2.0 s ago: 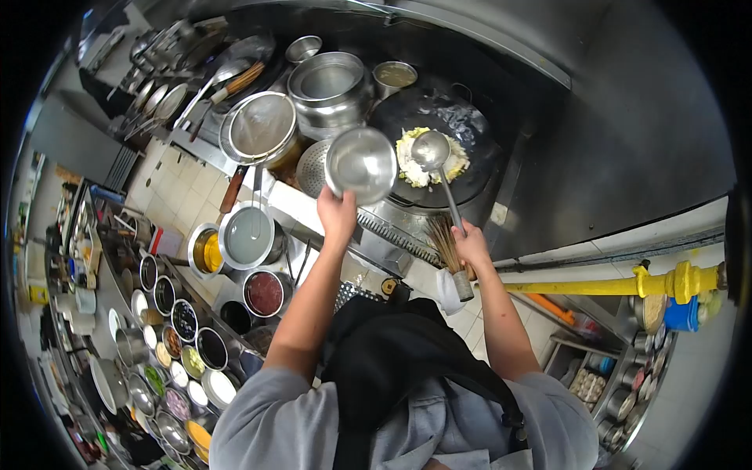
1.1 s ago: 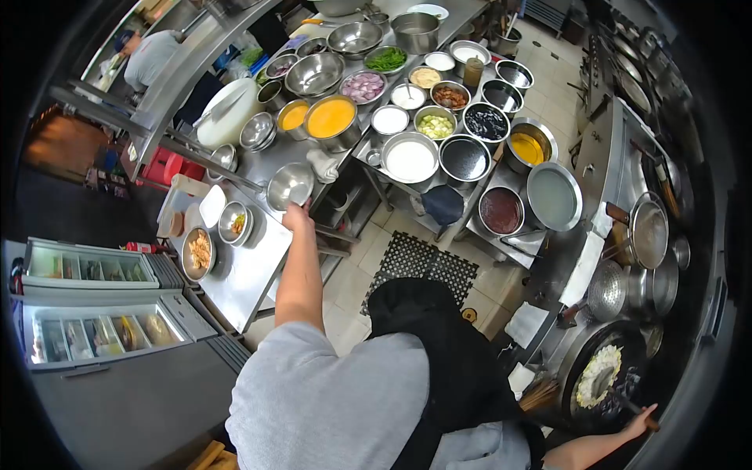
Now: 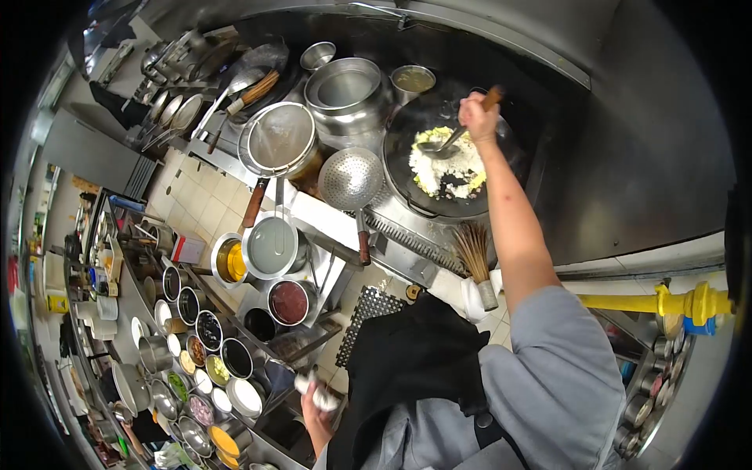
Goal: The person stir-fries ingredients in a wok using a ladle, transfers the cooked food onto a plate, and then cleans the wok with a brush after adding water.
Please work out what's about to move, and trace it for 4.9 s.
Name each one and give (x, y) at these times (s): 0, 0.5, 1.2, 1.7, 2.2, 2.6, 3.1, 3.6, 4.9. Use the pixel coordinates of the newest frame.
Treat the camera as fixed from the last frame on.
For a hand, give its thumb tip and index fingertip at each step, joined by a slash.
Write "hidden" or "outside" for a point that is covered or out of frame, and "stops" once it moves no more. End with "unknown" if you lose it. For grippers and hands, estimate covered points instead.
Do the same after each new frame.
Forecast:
steel ladle with wooden handle: (456, 134) (487, 143) (442, 169) (438, 164) (454, 146) (470, 124) (461, 127) (471, 170) (446, 139)
black wok: (445, 157) (445, 157) (446, 154) (432, 180) (442, 155) (448, 156) (448, 156) (448, 151) (431, 167)
white cloth: (317, 392) (398, 256) (418, 216) (393, 267) (419, 220) (375, 259) (396, 266) (418, 219) (406, 242)
left hand: (312, 385)/(315, 381) (398, 238)/(403, 240) (420, 206)/(422, 208) (403, 244)/(405, 248) (419, 204)/(425, 211) (382, 251)/(385, 248) (400, 252)/(404, 251) (428, 206)/(432, 212) (409, 230)/(413, 233)
right hand: (468, 94)/(475, 107) (490, 104)/(498, 119) (467, 147)/(469, 163) (478, 153)/(476, 167) (468, 116)/(470, 130) (476, 97)/(480, 113) (465, 87)/(470, 97) (488, 146)/(489, 160) (482, 121)/(483, 135)

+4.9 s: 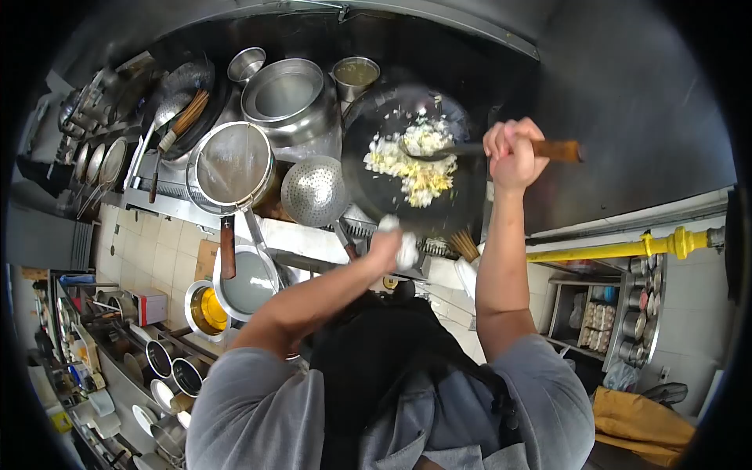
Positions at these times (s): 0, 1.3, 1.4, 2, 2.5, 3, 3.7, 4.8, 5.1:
steel ladle with wooden handle: (470, 149) (450, 125) (455, 148) (445, 151) (456, 160) (476, 144) (469, 149) (446, 129) (427, 122)
black wok: (412, 164) (420, 146) (417, 142) (415, 162) (410, 183) (414, 171) (412, 179) (426, 153) (426, 153)
white cloth: (403, 246) (410, 220) (407, 218) (408, 247) (401, 279) (400, 267) (401, 278) (365, 278) (371, 263)
left hand: (400, 232)/(404, 233) (407, 204)/(416, 207) (409, 203)/(415, 206) (407, 240)/(408, 238) (399, 254)/(399, 252) (401, 248)/(404, 245) (401, 259)/(400, 254) (367, 264)/(366, 262) (373, 253)/(375, 250)
right hand: (506, 129)/(508, 143) (456, 91)/(462, 105) (460, 111)/(465, 125) (467, 135)/(468, 147) (480, 147)/(482, 163) (507, 124)/(507, 137) (499, 138)/(498, 147) (450, 94)/(454, 103) (431, 85)/(434, 95)

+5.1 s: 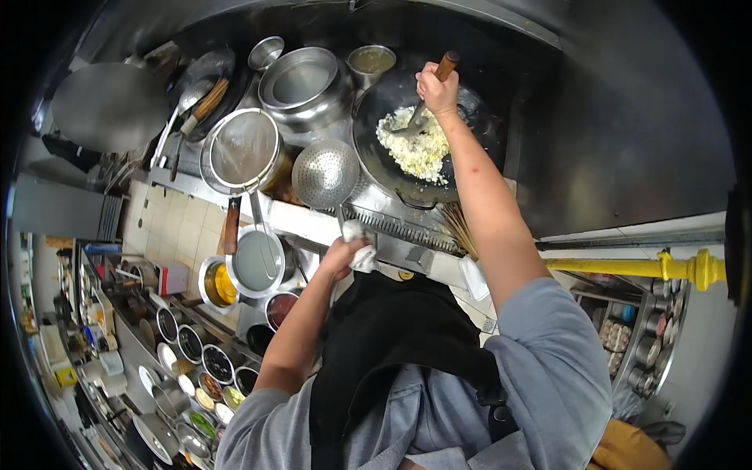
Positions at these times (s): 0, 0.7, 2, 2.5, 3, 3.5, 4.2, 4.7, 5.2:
steel ladle with wooden handle: (419, 109) (447, 147) (432, 184) (429, 180) (434, 152) (453, 144) (452, 145) (458, 110) (437, 154)
black wok: (422, 140) (417, 134) (408, 159) (407, 152) (406, 154) (406, 167) (428, 140) (428, 140) (413, 131)
white cloth: (362, 251) (410, 209) (404, 248) (407, 221) (407, 221) (390, 265) (373, 243) (383, 242) (412, 205)
left hand: (365, 242)/(369, 239) (409, 193)/(416, 197) (403, 233)/(407, 232) (406, 211)/(410, 213) (403, 210)/(409, 213) (391, 242)/(396, 239) (378, 231)/(382, 231) (386, 231)/(391, 231) (411, 189)/(418, 190)
right hand: (423, 70)/(427, 80) (465, 126)/(467, 139) (463, 152)/(467, 169) (447, 155)/(451, 171) (458, 116)/(458, 131) (482, 131)/(483, 147) (464, 116)/(467, 129) (458, 69)/(464, 79) (459, 139)/(459, 147)

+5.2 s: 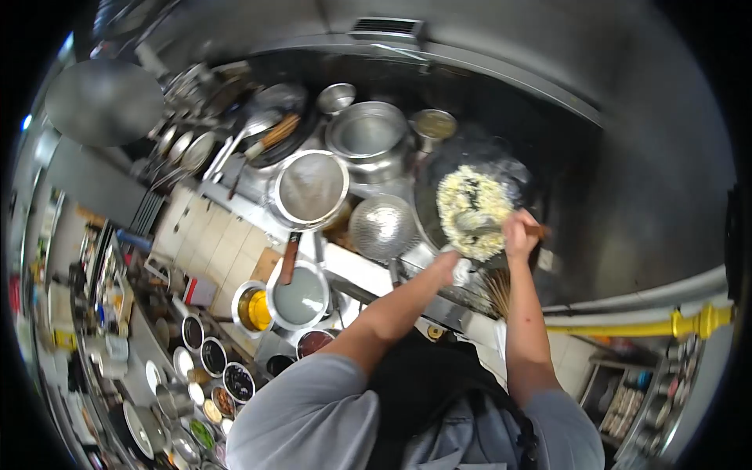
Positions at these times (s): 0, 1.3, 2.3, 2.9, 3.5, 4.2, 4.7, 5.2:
steel ladle with wooden handle: (496, 226) (488, 231) (501, 246) (492, 284) (508, 245) (493, 225) (509, 219) (496, 270)
black wok: (472, 201) (469, 217) (464, 233) (482, 209) (487, 209) (477, 208) stops
white cloth: (461, 268) (456, 284) (453, 299) (455, 271) stops
left hand: (462, 253)/(468, 254) (451, 280)/(454, 280) (452, 283)/(459, 282) (455, 256)/(460, 259) stops
right hand: (516, 214)/(515, 221) (514, 219)/(514, 226) (521, 212)/(522, 225) (495, 323)/(489, 306) (520, 295)/(525, 276) (492, 252)/(486, 258) (499, 257)/(505, 255) (528, 307)/(530, 292)

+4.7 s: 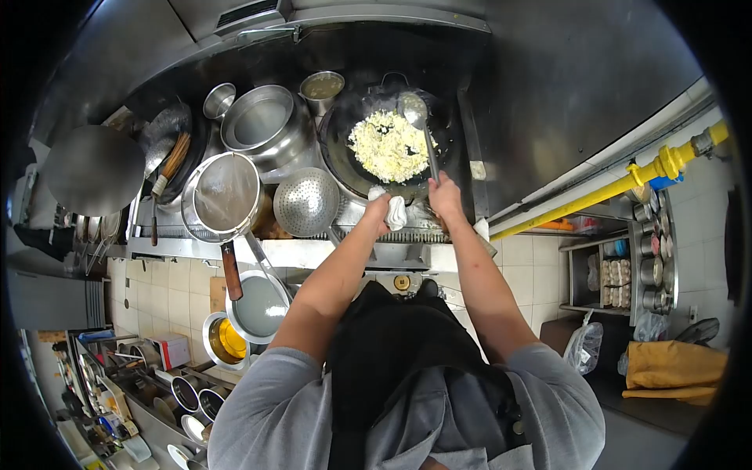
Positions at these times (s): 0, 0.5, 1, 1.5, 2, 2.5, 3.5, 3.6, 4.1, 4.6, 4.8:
steel ladle with wooden handle: (427, 141) (433, 189) (431, 163) (421, 166) (429, 200) (429, 175) (431, 151) (434, 146) (417, 154) (436, 147) (414, 145)
black wok: (385, 140) (390, 143) (392, 171) (387, 155) (386, 169) (392, 148) (389, 141) stops
white cloth: (394, 210) (392, 210) (394, 260) (397, 228) (403, 240) (401, 212) (353, 289) (364, 301) (370, 282) (376, 248) (387, 229)
left hand: (390, 194)/(400, 197) (389, 199)/(396, 197) (390, 237)/(394, 231) (392, 220)/(396, 218) (395, 220)/(401, 222) (393, 207)/(397, 207) (345, 280)/(347, 275) (358, 291)/(362, 287) (370, 274)/(372, 269) (375, 234)/(382, 236) (381, 212)/(389, 213)
right hand: (431, 180)/(436, 177) (482, 211)/(476, 197) (466, 213)/(468, 194) (461, 203)/(460, 186) (477, 224)/(474, 207) (452, 249)/(455, 231) (439, 175)/(436, 178) (439, 176)/(437, 181) (426, 178)/(424, 182) (433, 179)/(433, 179) (422, 175)/(421, 178)

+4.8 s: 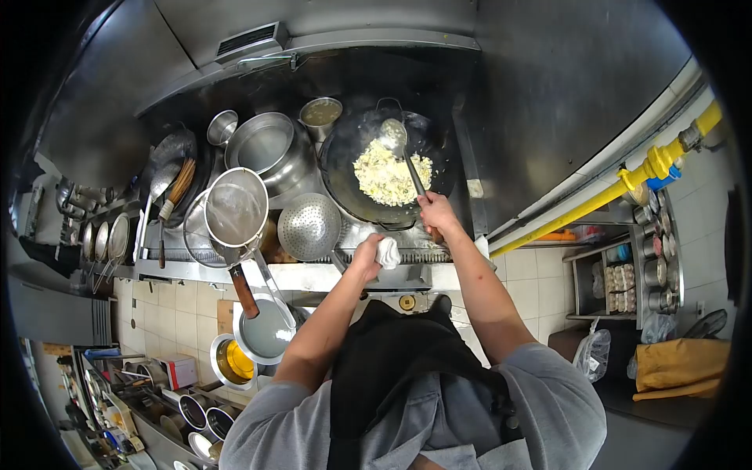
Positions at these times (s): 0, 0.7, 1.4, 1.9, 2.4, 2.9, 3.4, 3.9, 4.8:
steel ladle with wooden handle: (410, 168) (424, 179) (388, 182) (429, 212) (440, 232) (423, 201) (416, 190) (411, 189) (432, 216)
black wok: (387, 164) (389, 165) (389, 164) (384, 181) (384, 186) (388, 182) (389, 186) (387, 162) (389, 162)
white cloth: (387, 251) (397, 234) (396, 232) (407, 245) (407, 255) (402, 261) (401, 270) (399, 231) (398, 230)
left hand: (381, 235)/(388, 236) (393, 218)/(402, 220) (393, 217)/(402, 220) (399, 231)/(404, 227) (399, 237)/(405, 236) (395, 250)/(397, 246) (395, 260)/(396, 254) (392, 217)/(398, 217) (392, 221)/(397, 220)
right hand: (418, 198)/(418, 200) (436, 221)/(438, 220) (428, 212)/(426, 200) (480, 231)/(475, 215) (494, 264)/(488, 245) (469, 252)/(469, 234) (457, 240)/(458, 222) (437, 231)/(427, 229) (484, 250)/(482, 234)

